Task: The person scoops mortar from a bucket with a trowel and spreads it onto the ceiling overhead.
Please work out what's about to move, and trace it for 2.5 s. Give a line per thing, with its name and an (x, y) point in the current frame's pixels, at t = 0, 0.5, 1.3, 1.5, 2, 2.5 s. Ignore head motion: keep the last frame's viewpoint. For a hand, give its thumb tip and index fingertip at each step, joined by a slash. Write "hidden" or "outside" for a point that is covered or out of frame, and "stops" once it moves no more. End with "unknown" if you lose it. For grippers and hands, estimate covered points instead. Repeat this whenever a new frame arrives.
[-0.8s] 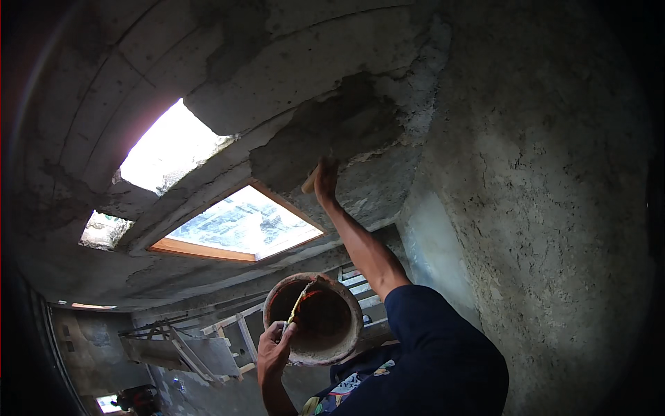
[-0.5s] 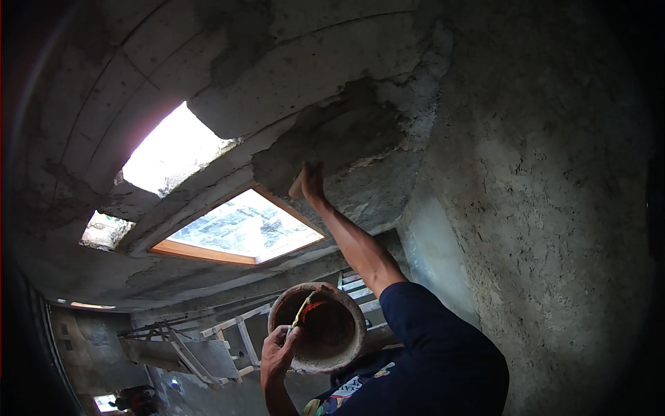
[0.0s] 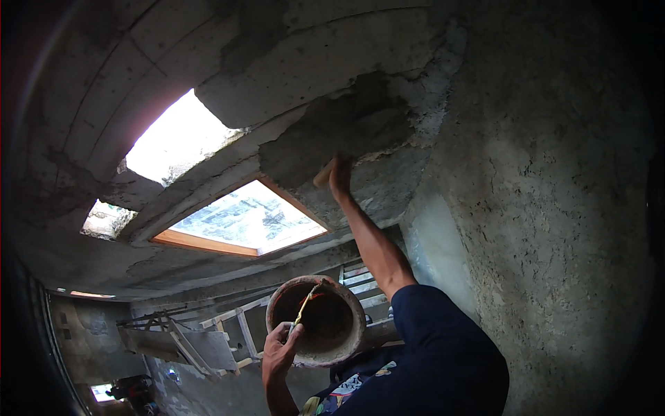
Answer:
mortar-crusted bucket with yellow handle: (316, 320) (317, 321) (316, 321) (313, 323) (319, 328) (324, 341)
steel trowel with wooden handle: (339, 154) (320, 146) (305, 147) (300, 162) (406, 253) (352, 316)
left hand: (299, 326)/(301, 330) (302, 326)/(302, 329) (304, 325)/(305, 329) (299, 324)/(301, 327) (306, 321)/(310, 324) (307, 322)/(314, 334)
right hand: (336, 154)/(337, 152) (311, 154)/(314, 154) (300, 160)/(303, 160) (296, 186)/(301, 179) (431, 288)/(439, 270) (382, 329)/(370, 313)

